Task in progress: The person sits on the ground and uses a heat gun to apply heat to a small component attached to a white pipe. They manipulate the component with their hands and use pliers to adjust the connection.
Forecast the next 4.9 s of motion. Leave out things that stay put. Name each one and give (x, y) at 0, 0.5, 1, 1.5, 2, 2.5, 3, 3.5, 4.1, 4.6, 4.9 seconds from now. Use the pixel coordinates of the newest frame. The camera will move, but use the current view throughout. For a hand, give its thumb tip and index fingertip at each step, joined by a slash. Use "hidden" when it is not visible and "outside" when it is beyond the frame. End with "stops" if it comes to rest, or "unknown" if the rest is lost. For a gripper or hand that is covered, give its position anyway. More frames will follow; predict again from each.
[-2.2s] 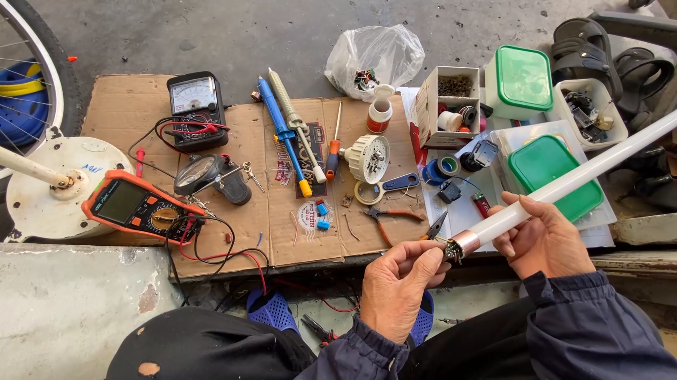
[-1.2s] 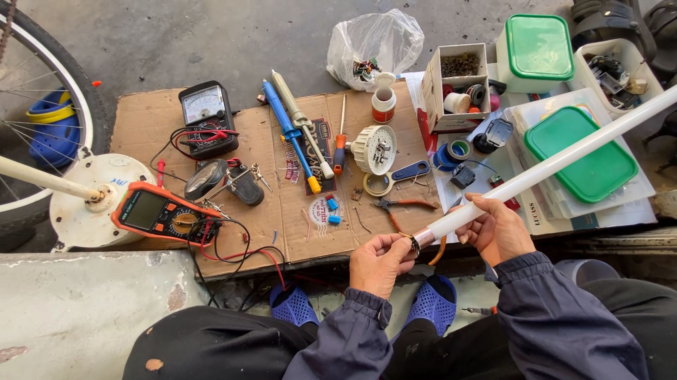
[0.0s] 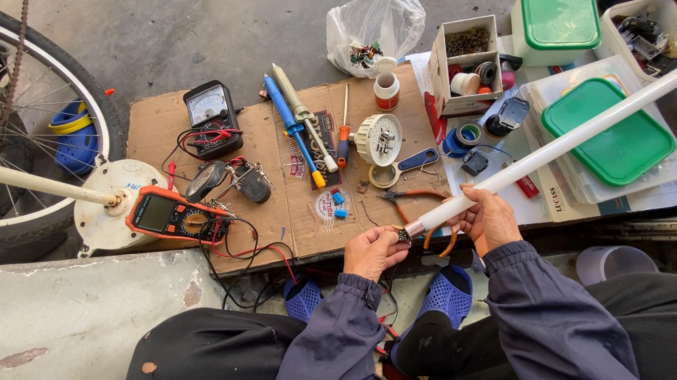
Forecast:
white LED tube light: (545, 155) (537, 159) (521, 169) (521, 175) (552, 175) (552, 127) (628, 96) (621, 99) (525, 159) (521, 159) (533, 153)
left hand: (400, 237)/(400, 231) (398, 241)/(397, 233) (398, 241)/(401, 233) (406, 248)/(411, 233) (430, 268)/(436, 250) (395, 238)/(389, 221) unknown
right hand: (467, 191)/(463, 188) (466, 193)/(461, 188) (485, 188)/(470, 180) (522, 190)/(493, 166) (546, 196)/(518, 176) (460, 181)/(450, 177) (443, 186)/(439, 191) (453, 186)/(438, 203) (474, 199)/(469, 210) (442, 194)/(446, 194) (440, 198)/(444, 195)

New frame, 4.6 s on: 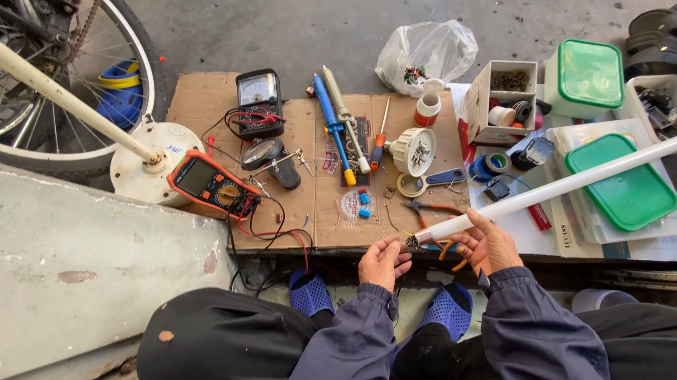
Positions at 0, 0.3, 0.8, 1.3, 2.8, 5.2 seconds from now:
white LED tube light: (546, 192) (556, 189) (529, 196) stops
short thin wire piece: (390, 220) (390, 220) (390, 220) hidden (380, 291) hidden
left hand: (399, 245)/(397, 240) (378, 236)/(385, 243) (377, 229)/(379, 230) (384, 211)/(384, 215) (379, 304)/(384, 302) (298, 102)/(296, 93)
right hand: (468, 212)/(469, 214) (465, 215)/(466, 215) (465, 259)/(465, 255) (402, 287)/(397, 287) (382, 290)/(384, 296) unknown

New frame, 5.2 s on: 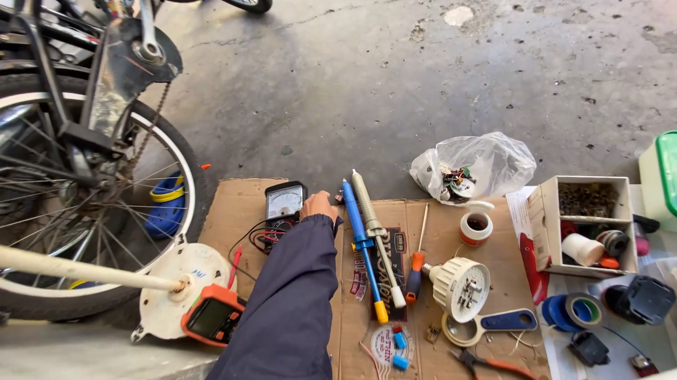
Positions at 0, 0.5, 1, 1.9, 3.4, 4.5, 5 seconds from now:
copper-coloured tube end cap with wires: (338, 197) (361, 234) (434, 352) outside outside hidden hidden
left hand: (331, 206)/(330, 195) (336, 202)/(330, 195) (442, 362)/(419, 332) outside outside outside outside

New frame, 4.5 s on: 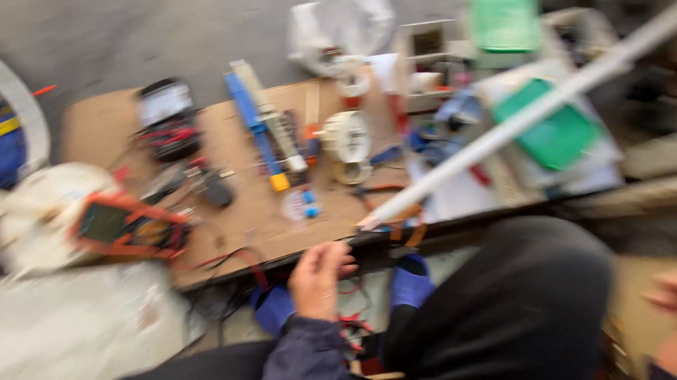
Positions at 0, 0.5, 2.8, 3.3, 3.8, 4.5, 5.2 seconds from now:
orange soldering gun: hidden (506, 306) hidden hidden (441, 275) (432, 272) (441, 277)
left hand: (340, 247)/(340, 246) (345, 249)/(343, 247) (362, 237)/(357, 237) (360, 237)/(356, 237) (359, 238)/(355, 240) (352, 234)/(352, 237) (349, 230)/(345, 236)
right hand: outside/(672, 283) (520, 343)/(536, 340) unknown

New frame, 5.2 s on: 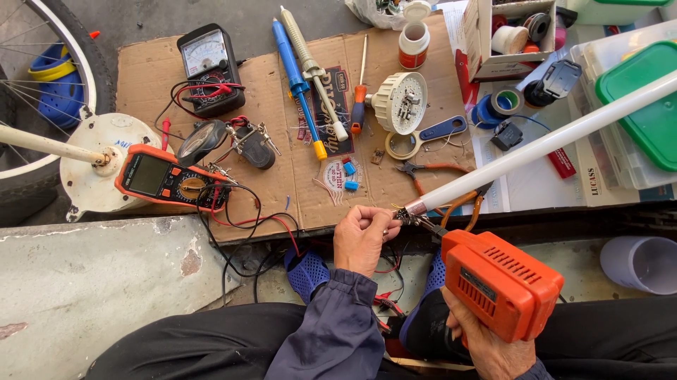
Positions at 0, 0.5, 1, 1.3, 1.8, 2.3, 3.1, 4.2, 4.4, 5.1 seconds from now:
right hand: (448, 293)/(468, 250) (450, 295)/(452, 289) (450, 296)/(452, 289) (450, 296)/(456, 275) (450, 296)/(451, 291) (450, 295)/(453, 283) (450, 295)/(453, 285) (448, 296)/(455, 273) (447, 299)/(452, 277) (443, 296)/(464, 256)

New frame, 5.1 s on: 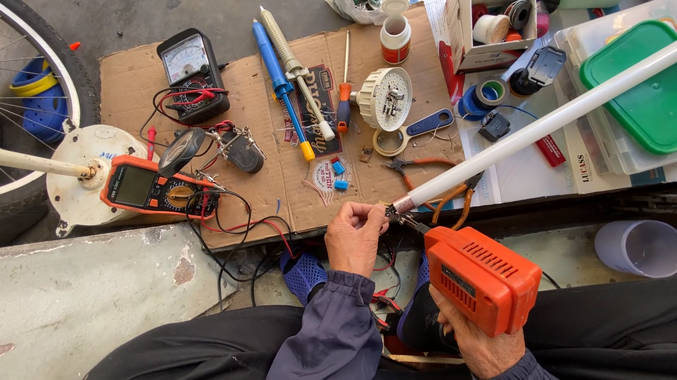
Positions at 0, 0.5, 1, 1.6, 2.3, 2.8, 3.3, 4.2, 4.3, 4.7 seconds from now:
orange soldering gun: (480, 278) (479, 278) (470, 279) (474, 279) (477, 280) (506, 283) (544, 318) (498, 290) (493, 270) (522, 233)
left hand: (382, 206)/(377, 216) (381, 204)/(377, 214) (383, 205)/(379, 212) (384, 205)/(383, 208) (386, 206)/(383, 215) (377, 227)/(381, 234) (405, 332)/(407, 328) (401, 322)/(400, 320) (401, 310)/(399, 311) (369, 245)/(371, 247)
right hand: (436, 292)/(456, 250) (435, 295)/(451, 260) (431, 298)/(443, 264) (431, 305)/(436, 282) (444, 309)/(431, 286) (443, 297)/(478, 252) (435, 328)/(446, 299) (410, 312)/(430, 272) (408, 299)/(425, 260) (453, 243)/(466, 225)

